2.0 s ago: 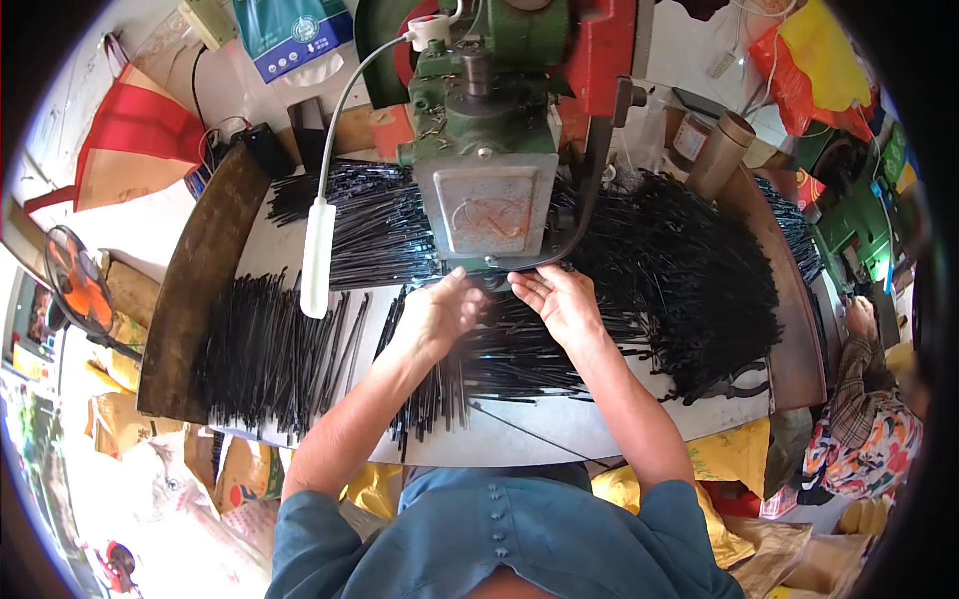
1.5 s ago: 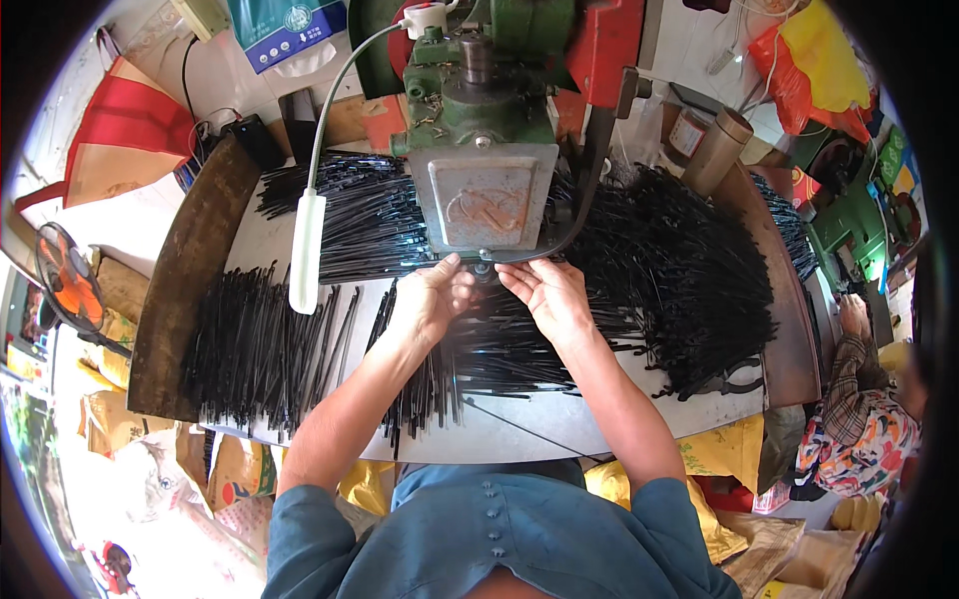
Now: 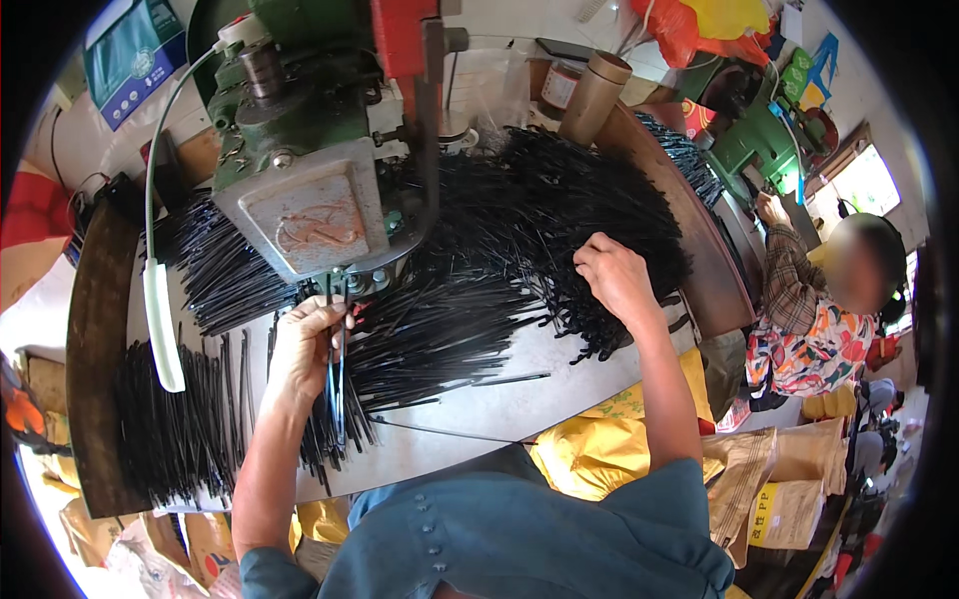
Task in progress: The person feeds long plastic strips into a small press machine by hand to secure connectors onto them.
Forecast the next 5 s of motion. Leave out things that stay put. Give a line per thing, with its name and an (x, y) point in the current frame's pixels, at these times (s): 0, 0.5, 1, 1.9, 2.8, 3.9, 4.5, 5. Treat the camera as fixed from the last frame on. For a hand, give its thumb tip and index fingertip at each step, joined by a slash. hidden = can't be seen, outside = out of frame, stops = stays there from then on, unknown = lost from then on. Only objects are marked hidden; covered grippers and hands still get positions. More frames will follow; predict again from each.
thin black rod with connector: (525, 268) (490, 304) (449, 344) (444, 342) (442, 348) stops
left hand: (339, 304)/(341, 306) (350, 314)/(349, 306) (350, 315)/(349, 304) (355, 314)/(355, 300) (354, 317)/(356, 301) (355, 316)/(359, 304) stops
right hand: (585, 268)/(583, 262) (450, 289)/(444, 273) (376, 280)/(376, 291) (368, 274)/(369, 287) (374, 279)/(374, 290) stops

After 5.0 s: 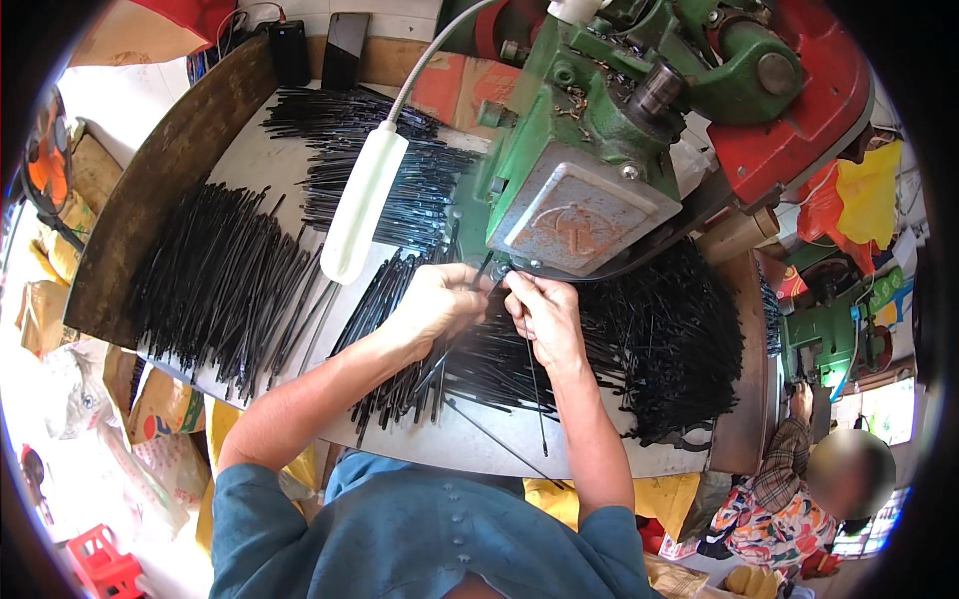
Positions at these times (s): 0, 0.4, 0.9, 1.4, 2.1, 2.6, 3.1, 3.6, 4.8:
long black hinged strip: (448, 343) (448, 343) (455, 343) (456, 342) (451, 341) (391, 339) stops
thin black rod with connector: (535, 373) (524, 373) (511, 372) (484, 361) hidden hidden hidden hidden hidden
pile of matte black strips: (222, 285) (222, 285) (222, 285) (222, 285) (222, 285) (211, 279) (201, 274) (202, 276) (236, 280)
left hand: (482, 302)/(489, 292) (481, 301)/(488, 291) (496, 295)/(479, 294) (499, 285)/(482, 276) (474, 284)/(458, 270) (320, 305)/(299, 249) (261, 293)/(236, 252) (264, 308)/(237, 263) (256, 293)/(237, 247)

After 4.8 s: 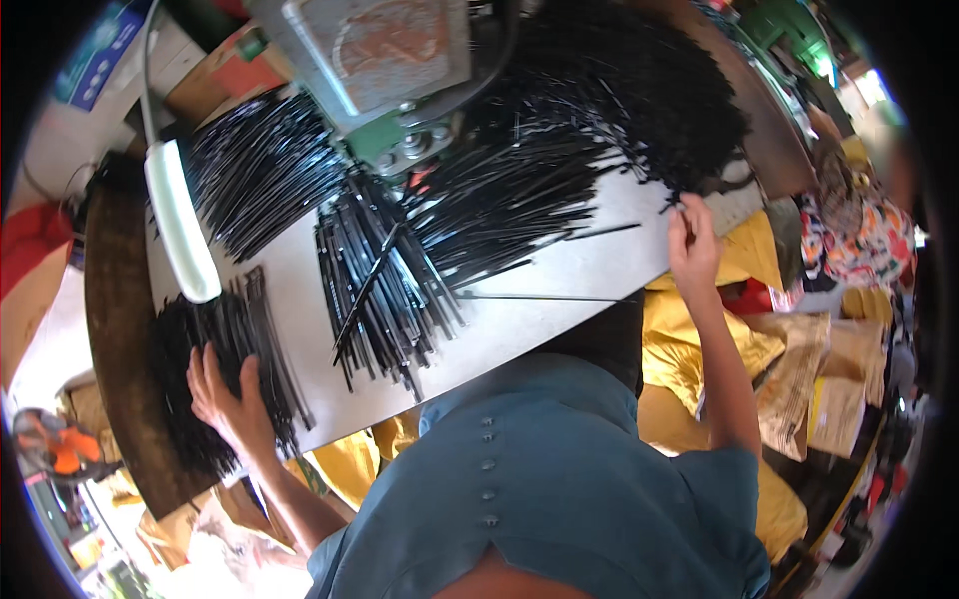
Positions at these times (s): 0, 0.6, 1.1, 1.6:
pile of matte black strips: (228, 367) (218, 384) stops
bunch of glossy black strips: (382, 285) (380, 269) (380, 275) (371, 267)
single thin black rod: (539, 298) (501, 260) hidden hidden
left hand: (249, 360)/(207, 345) (413, 328)/(352, 290) (448, 408)/(403, 324) (445, 374)/(408, 301)
right hand: (669, 217)/(679, 201) (537, 254)/(542, 239) (512, 309)/(504, 268) (453, 320)/(437, 294)

